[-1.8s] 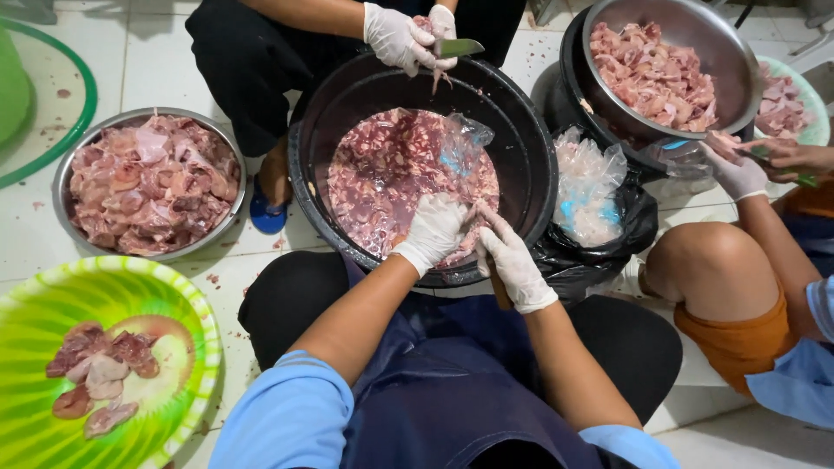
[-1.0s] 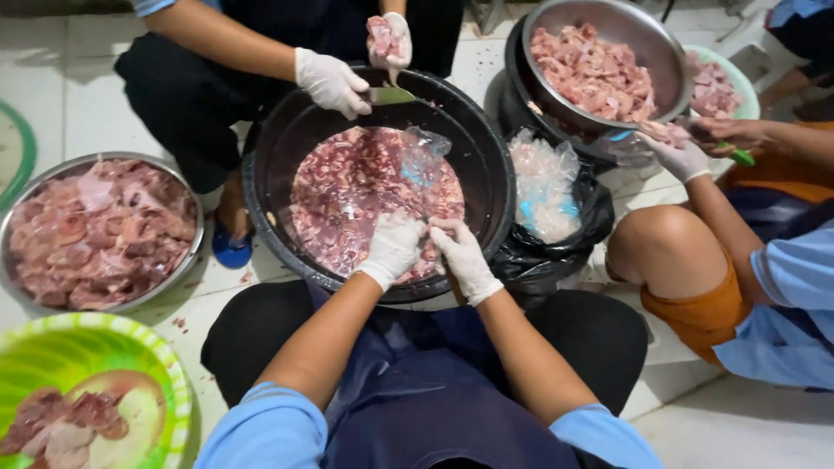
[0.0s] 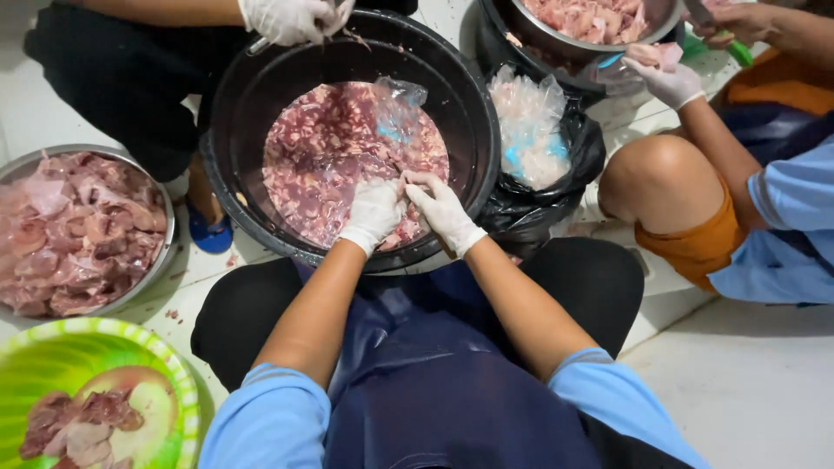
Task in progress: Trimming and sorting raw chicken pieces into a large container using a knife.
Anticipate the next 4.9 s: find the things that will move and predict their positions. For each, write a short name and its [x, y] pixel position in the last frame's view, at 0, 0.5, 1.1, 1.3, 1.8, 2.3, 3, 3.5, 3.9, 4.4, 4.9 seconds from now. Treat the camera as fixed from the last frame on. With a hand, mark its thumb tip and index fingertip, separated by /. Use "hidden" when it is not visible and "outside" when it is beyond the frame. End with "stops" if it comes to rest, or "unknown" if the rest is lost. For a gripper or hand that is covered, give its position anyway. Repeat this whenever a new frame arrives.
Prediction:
knife with wooden handle: [434, 236] [433, 238] [432, 236] [428, 236] hidden hidden hidden [413, 168] [447, 217] [452, 223] [457, 180]
raw chicken piece with skin: [401, 193] [396, 190] [397, 192] [397, 190] [391, 179] [402, 181] [405, 174] [405, 170] [411, 176] [410, 165] [435, 172]
left hand: [406, 200]/[401, 194] [402, 197]/[397, 194] [402, 202]/[399, 196] [403, 205]/[400, 198] [408, 185]/[398, 193] [409, 192]/[406, 183] [415, 185]/[410, 175] [429, 182]/[410, 193] [417, 176]/[408, 171] [417, 174]/[416, 154] [431, 206]/[444, 189]
right hand: [410, 186]/[406, 174] [403, 183]/[400, 183] [403, 185]/[399, 191] [404, 183]/[402, 193] [408, 183]/[399, 169] [413, 172]/[408, 172] [416, 176]/[410, 164] [419, 173]/[415, 170] [440, 165]/[434, 159] [442, 172]/[436, 183] [440, 156]/[441, 145]

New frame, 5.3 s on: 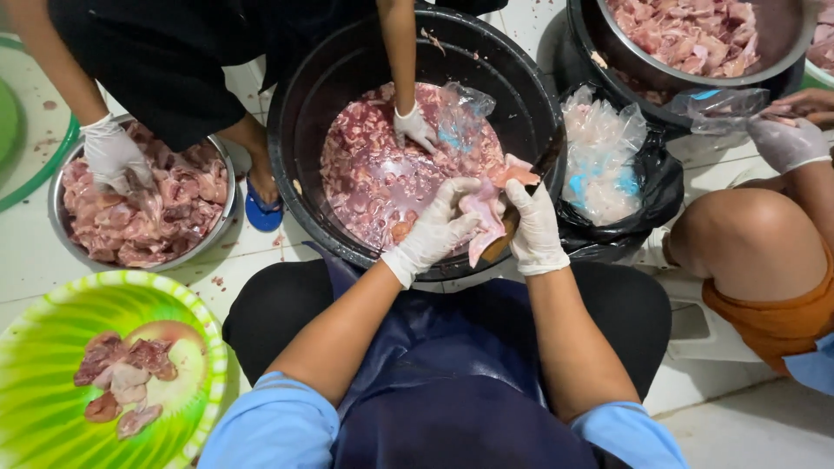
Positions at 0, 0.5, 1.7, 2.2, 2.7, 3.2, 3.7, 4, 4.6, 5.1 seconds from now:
knife with wooden handle: [524, 202] [542, 199] [517, 189] [522, 197] [530, 194] [533, 198] [501, 197] [537, 187] [530, 205] [500, 212]
raw chicken piece with skin: [487, 208] [478, 206] [487, 194] [473, 199] stops
left hand: [487, 222]/[484, 183] [470, 215]/[484, 178] [481, 214]/[493, 175] [471, 206]/[481, 167] [465, 207]/[476, 173] [467, 209]/[477, 171] [477, 211]/[486, 177] [465, 209]/[473, 170] [466, 205]/[475, 166] [466, 215]/[472, 169]
right hand: [507, 182]/[512, 166] [504, 190]/[533, 156] [477, 201]/[519, 153] [481, 205]/[513, 155] [495, 198]/[519, 155] [516, 190]/[516, 161] [476, 200]/[493, 184] [508, 188]/[518, 171] [510, 199]/[507, 180] [508, 216]/[490, 192]

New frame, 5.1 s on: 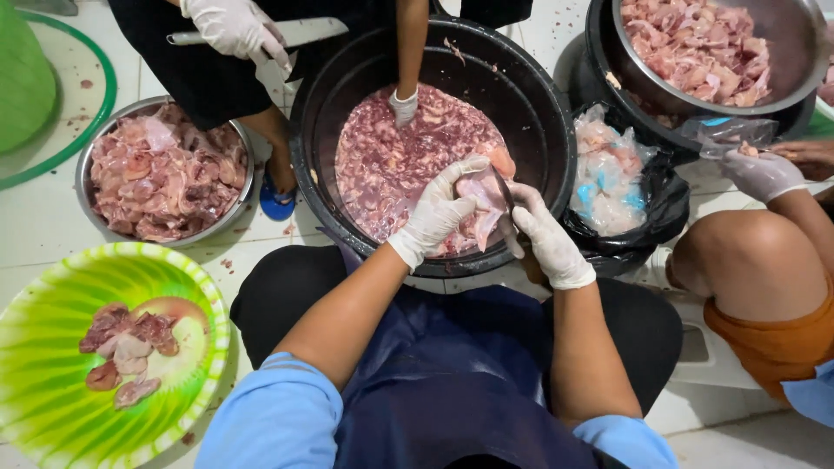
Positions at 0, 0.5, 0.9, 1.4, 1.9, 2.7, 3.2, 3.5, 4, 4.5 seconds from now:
knife with wooden handle: [509, 208] [518, 213] [519, 211] [516, 215] [538, 214] [550, 205] [513, 217] [531, 202] [519, 209] [557, 200]
raw chicken piece with skin: [485, 191] [487, 190] [486, 192] [487, 190] [489, 184] [478, 174] [488, 188] [473, 174] [487, 193] [493, 206]
left hand: [477, 210]/[486, 167] [479, 206]/[489, 163] [477, 203]/[486, 161] [480, 204]/[487, 163] [486, 193]/[482, 156] [475, 184]/[466, 148] [492, 203]/[489, 171] [473, 185]/[466, 148] [488, 206]/[487, 173] [480, 216]/[494, 175]
right hand: [517, 213]/[502, 190] [518, 211]/[513, 187] [526, 212]/[513, 186] [518, 214]/[512, 186] [533, 202]/[525, 179] [520, 198]/[524, 199] [497, 207]/[496, 208] [516, 212]/[512, 209] [496, 204]/[508, 193] [521, 195]/[534, 174]

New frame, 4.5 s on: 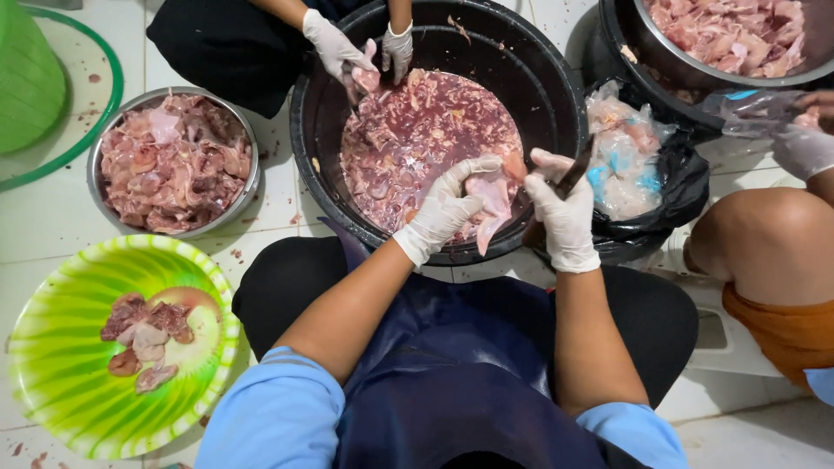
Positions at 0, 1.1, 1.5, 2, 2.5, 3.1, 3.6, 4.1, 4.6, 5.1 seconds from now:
knife with wooden handle: [563, 185] [517, 192] [524, 199] [540, 198] [533, 210] [536, 202] [535, 206] [511, 214] [548, 199] [537, 203]
raw chicken piece with skin: [495, 193] [488, 192] [493, 193] [484, 187] [511, 181] [515, 176] [481, 163] [468, 159] [467, 155] [476, 169]
left hand: [482, 204]/[496, 161] [480, 209]/[502, 167] [485, 203]/[499, 162] [475, 193]/[494, 154] [494, 204]/[505, 172] [515, 199]/[507, 192] [492, 168]/[481, 155] [484, 176]/[465, 149] [473, 168]/[456, 146] [480, 180]/[474, 154]
right hand: [524, 180]/[538, 158] [487, 196]/[494, 194] [490, 190]/[498, 185] [512, 183]/[516, 182] [530, 183]/[526, 190] [523, 204]/[521, 195] [535, 174]/[530, 178] [512, 187]/[523, 150] [559, 162]/[553, 138] [549, 166]/[528, 152]

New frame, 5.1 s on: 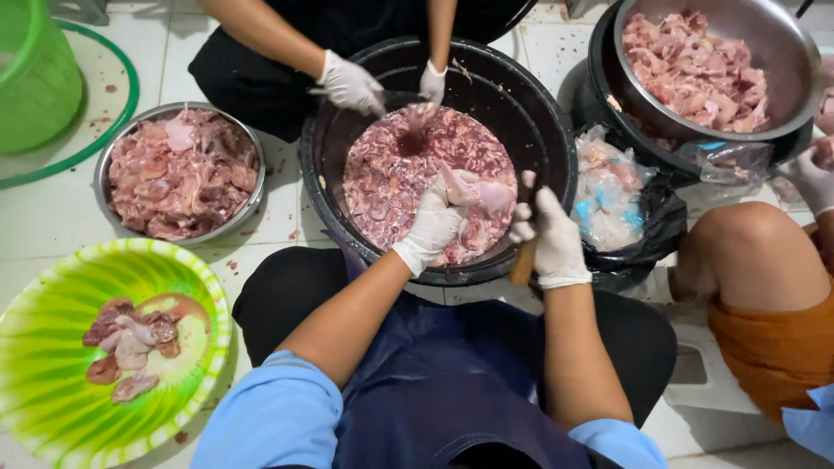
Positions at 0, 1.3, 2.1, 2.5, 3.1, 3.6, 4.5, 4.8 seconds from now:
knife with wooden handle: [532, 224] [560, 226] [589, 218] [577, 215] [509, 236] [497, 218] [484, 217] [504, 226]
raw chicken piece with skin: [477, 190] hidden hidden hidden [171, 370] stops
left hand: [480, 201]/[476, 177] [268, 194]/[264, 188] [418, 249]/[419, 241] [420, 241]/[415, 246] [460, 198]/[465, 188] [464, 202]/[455, 183] [485, 199]/[475, 183] [469, 198]/[466, 185]
right hand: [544, 191]/[525, 178] [571, 201]/[542, 200] [601, 203]/[576, 199] [586, 199]/[564, 192] [502, 203]/[498, 207] [480, 195]/[481, 186] [466, 209]/[467, 197] [494, 199]/[494, 191]

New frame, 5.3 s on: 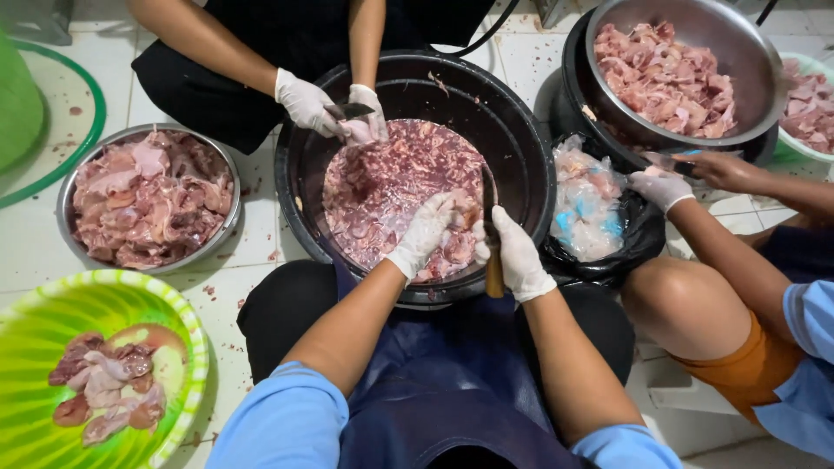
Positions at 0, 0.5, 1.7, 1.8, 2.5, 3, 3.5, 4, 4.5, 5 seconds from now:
knife with wooden handle: [491, 228] [461, 217] [453, 212] [455, 213] [495, 206] [480, 206] [493, 206] [486, 209] [476, 206] [491, 202]
small raw chicken piece: [460, 208] [450, 211] [451, 231] [454, 234] [458, 217] [463, 221] [468, 214] [464, 208] [460, 216] [472, 203]
left hand: [454, 201]/[459, 191] [454, 217]/[453, 213] [456, 224]/[454, 215] [456, 225]/[455, 216] [448, 187]/[469, 196] [459, 193]/[475, 217] [457, 186]/[483, 193] [451, 187]/[471, 184] [462, 206]/[474, 194] [459, 196]/[480, 188]
right hand: [494, 206]/[473, 231] [456, 228]/[462, 192] [453, 225]/[456, 201] [456, 227]/[458, 203] [471, 218]/[497, 185] [466, 211]/[482, 181] [461, 211]/[484, 180] [463, 207]/[480, 183] [458, 204]/[479, 183] [465, 206]/[491, 177]

